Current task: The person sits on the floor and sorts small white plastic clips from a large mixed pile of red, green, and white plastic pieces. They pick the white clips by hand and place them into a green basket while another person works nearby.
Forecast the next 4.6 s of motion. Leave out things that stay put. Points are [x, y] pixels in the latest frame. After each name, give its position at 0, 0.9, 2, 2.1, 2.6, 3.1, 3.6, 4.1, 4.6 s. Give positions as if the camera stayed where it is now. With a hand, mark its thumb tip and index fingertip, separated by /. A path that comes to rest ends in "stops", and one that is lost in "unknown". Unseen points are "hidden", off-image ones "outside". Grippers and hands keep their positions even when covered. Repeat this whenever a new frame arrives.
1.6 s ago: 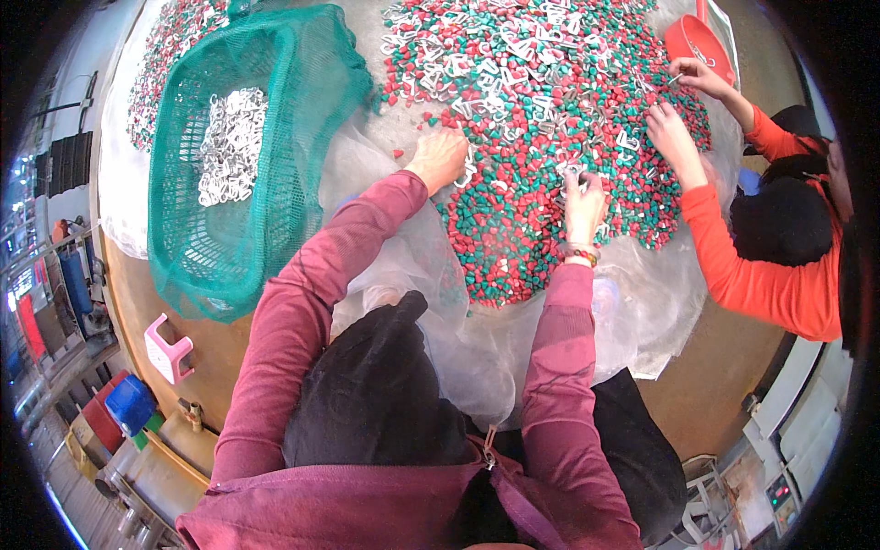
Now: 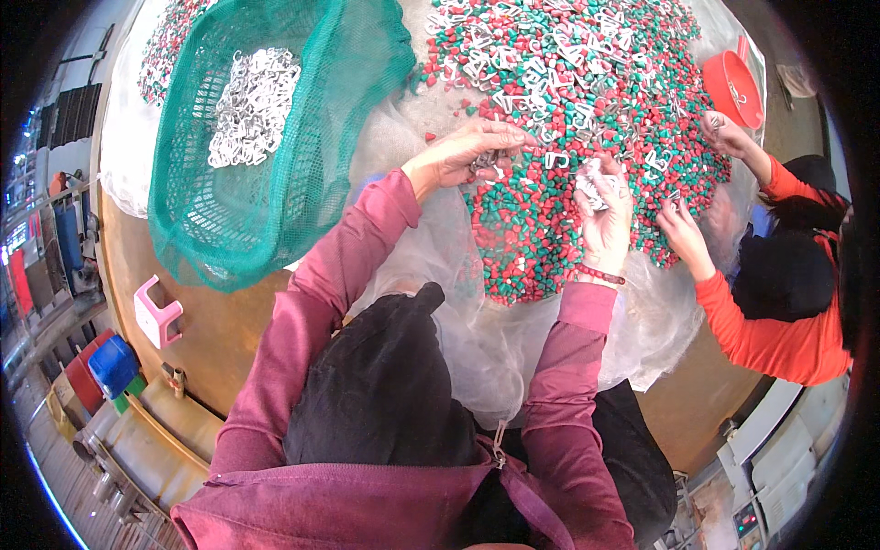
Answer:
handful of white clips: [487, 164] [167, 142] hidden hidden hidden hidden hidden hidden hidden
handful of white clips: hidden hidden [559, 206] [560, 212] [609, 208] [608, 225] [601, 213] [593, 200] hidden
left hand: [517, 135]/[532, 137] [144, 120]/[161, 98] [503, 150]/[519, 137] [507, 150]/[526, 141] [548, 153]/[544, 136] [524, 159]/[530, 146] [540, 183]/[532, 155] [481, 122]/[484, 136] [475, 175]/[476, 164]
right hand: [600, 175]/[602, 153] [598, 234]/[634, 230] [568, 195]/[558, 184] [571, 200]/[562, 187] [622, 202]/[614, 188] [636, 208]/[628, 203] [551, 178]/[559, 179] [608, 181]/[594, 160] [554, 207]/[575, 208]

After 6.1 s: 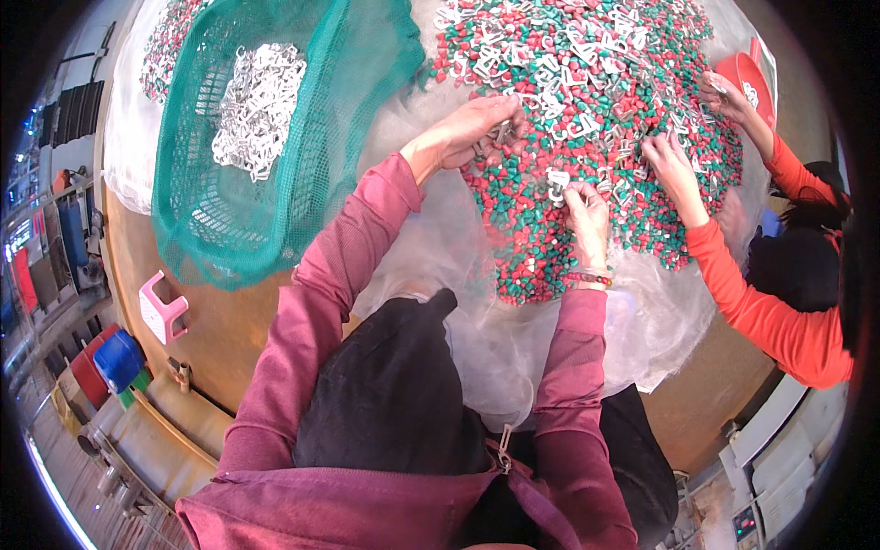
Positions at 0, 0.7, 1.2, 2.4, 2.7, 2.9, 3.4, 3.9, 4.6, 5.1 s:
handful of white clips: [573, 197] [592, 210] [585, 206] [582, 186] [610, 230] [608, 233] [582, 201] [624, 235] [614, 204] [607, 184]
handful of white clips: [495, 136] hidden hidden [468, 147] [483, 147] [493, 147] [517, 148] [509, 160] [499, 177] [498, 183]
left hand: [520, 99]/[520, 122] [531, 113]/[525, 92] [512, 133]/[509, 125] [481, 125]/[489, 125] [546, 161]/[550, 155] [559, 175]/[556, 156] [527, 129]/[518, 147] [555, 179]/[547, 161] [515, 163]/[520, 159] [496, 127]/[536, 158]
right hand: [565, 189]/[563, 191] [598, 192]/[593, 183] [571, 200]/[604, 173] [575, 186]/[583, 197] [612, 222]/[615, 216] [609, 222]/[619, 209] [580, 202]/[582, 191] [651, 219]/[641, 227] [610, 192]/[605, 193] [603, 183]/[604, 186]

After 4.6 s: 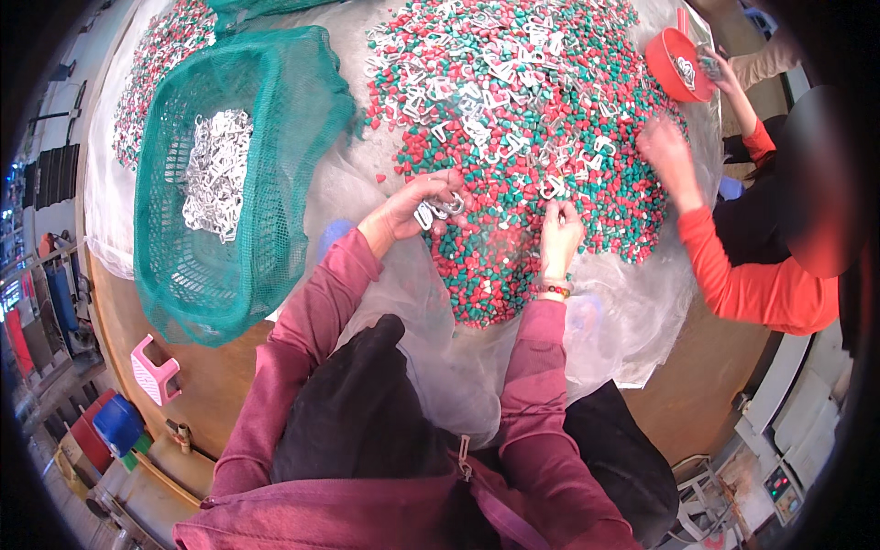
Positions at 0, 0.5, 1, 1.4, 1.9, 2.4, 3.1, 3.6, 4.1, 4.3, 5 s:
handful of white clips: [557, 212] [547, 194] hidden hidden hidden hidden hidden hidden hidden hidden hidden
left hand: [450, 193]/[455, 189] [428, 162]/[473, 184] [430, 154]/[460, 169] [276, 211]/[308, 171] [440, 236]/[447, 221] [368, 276]/[382, 257] [341, 307]/[343, 282] [255, 210]/[270, 162] [483, 173]/[499, 142] [485, 162]/[516, 136] [483, 169]/[487, 177]
right hand: [554, 201]/[552, 204] [543, 194]/[545, 197] [456, 223]/[450, 161] [523, 247]/[483, 190] [617, 373]/[611, 344] [607, 408]/[598, 363] [590, 368]/[596, 357] [711, 375]/[701, 347] [546, 202]/[558, 144] [540, 199]/[556, 150] [534, 206]/[525, 195]

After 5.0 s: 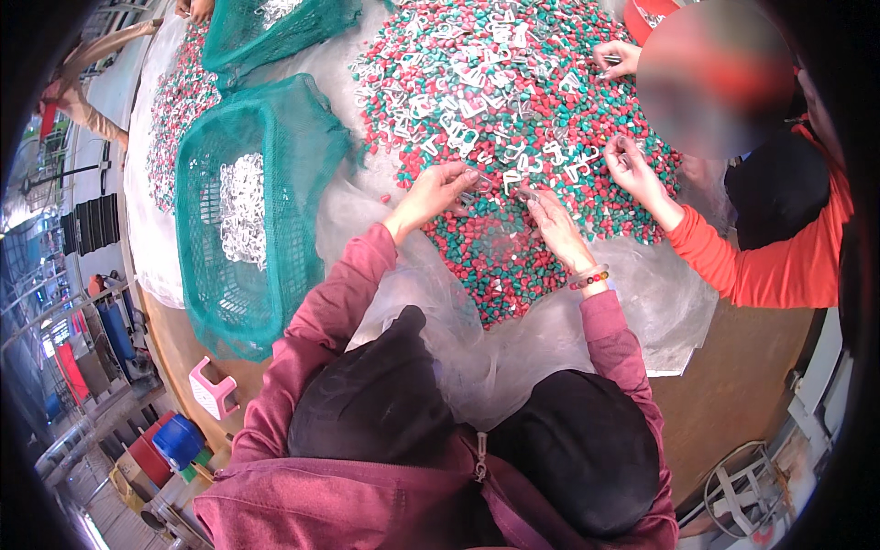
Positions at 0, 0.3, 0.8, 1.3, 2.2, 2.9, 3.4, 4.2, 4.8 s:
handful of white clips: [474, 181] [448, 183] hidden hidden hidden hidden hidden [428, 156] hidden
handful of white clips: hidden [542, 198] [549, 199] [556, 201] [566, 190] [575, 174] [574, 186] [571, 212] [570, 209]
left hand: [473, 175]/[481, 181] [444, 165]/[457, 174] [475, 198]/[467, 189] [470, 184]/[455, 178] [525, 153]/[518, 143] [462, 136]/[467, 121] [460, 117]/[465, 116] [447, 133]/[450, 135] [469, 147]/[452, 145]
right hand: [532, 201]/[525, 192] [551, 190]/[541, 192] [513, 193]/[519, 178] [555, 177]/[544, 179] [573, 177]/[571, 208] [576, 180]/[583, 165] [551, 200]/[558, 188] [571, 187]/[571, 197] [509, 172]/[511, 161]

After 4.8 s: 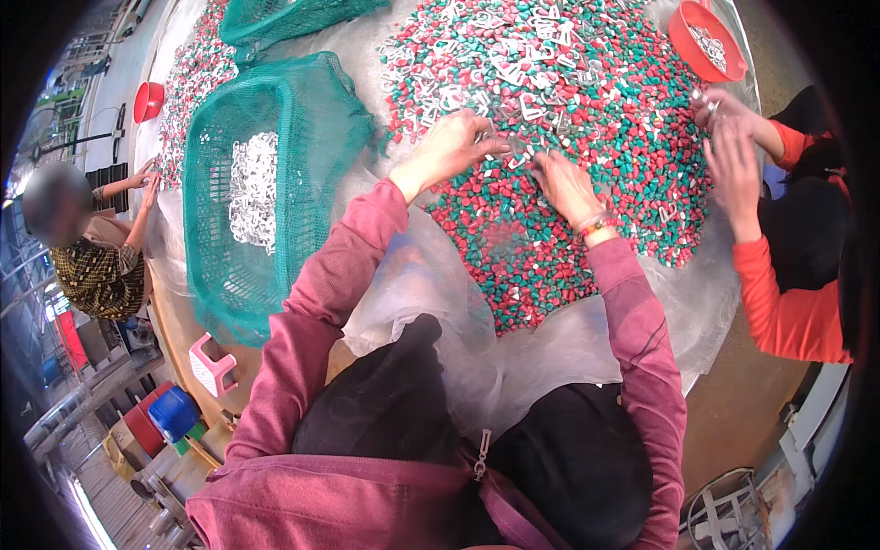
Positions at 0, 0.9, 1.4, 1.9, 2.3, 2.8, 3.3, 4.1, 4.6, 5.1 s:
handful of white clips: hidden hidden [500, 174] [476, 165] [456, 157] [430, 148] hidden hidden hidden hidden
left hand: [501, 146]/[482, 142] [501, 198]/[490, 181] [515, 153]/[536, 162] [553, 203]/[557, 188] [556, 186]/[564, 190] [382, 117]/[417, 119] [276, 126]/[254, 109] [553, 203]/[550, 192] [515, 159]/[521, 151] [524, 186]/[513, 171]
right hand: [539, 176]/[541, 165] [582, 206]/[580, 201] [585, 215]/[584, 184] [570, 215]/[578, 205] [596, 214]/[601, 208] [567, 211]/[566, 177] [566, 192]/[570, 129] [566, 231]/[562, 210] [587, 202]/[575, 188] [552, 203]/[551, 189]

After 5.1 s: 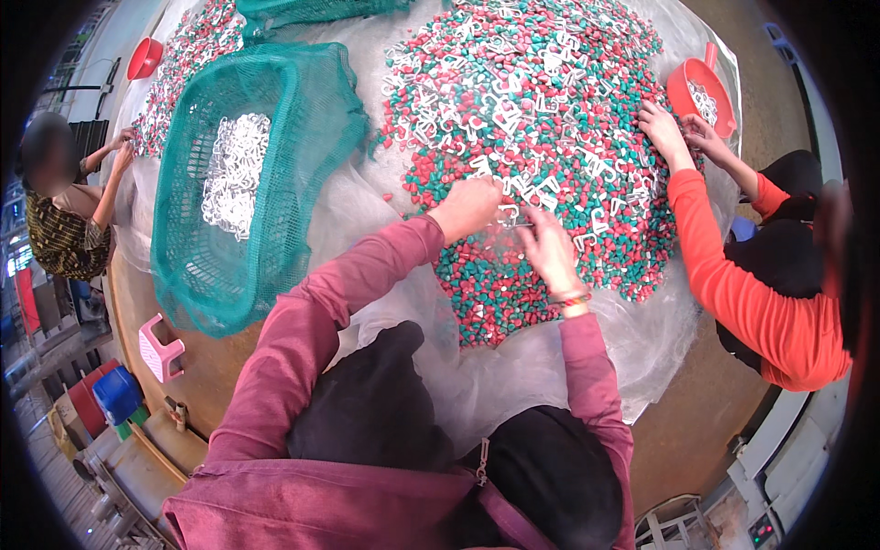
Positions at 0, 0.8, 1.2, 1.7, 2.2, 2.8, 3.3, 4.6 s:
handful of white clips: hidden hidden [457, 173] [468, 172] [477, 171] [464, 175] hidden hidden
handful of white clips: hidden hidden [566, 257] [577, 254] [588, 252] [515, 216] [577, 232] [555, 248]
left hand: [502, 209]/[493, 193] [482, 215]/[475, 202] [455, 141]/[476, 162] [479, 179]/[483, 165] [485, 184]/[490, 174] [467, 146]/[487, 157] [499, 170]/[509, 179] [479, 213]/[481, 197]
right hand: [527, 229]/[528, 215] [547, 208]/[564, 197] [574, 233]/[567, 237] [532, 199]/[534, 180] [594, 234]/[589, 228] [511, 219]/[520, 213] [580, 214]/[578, 202] [546, 223]/[539, 204]

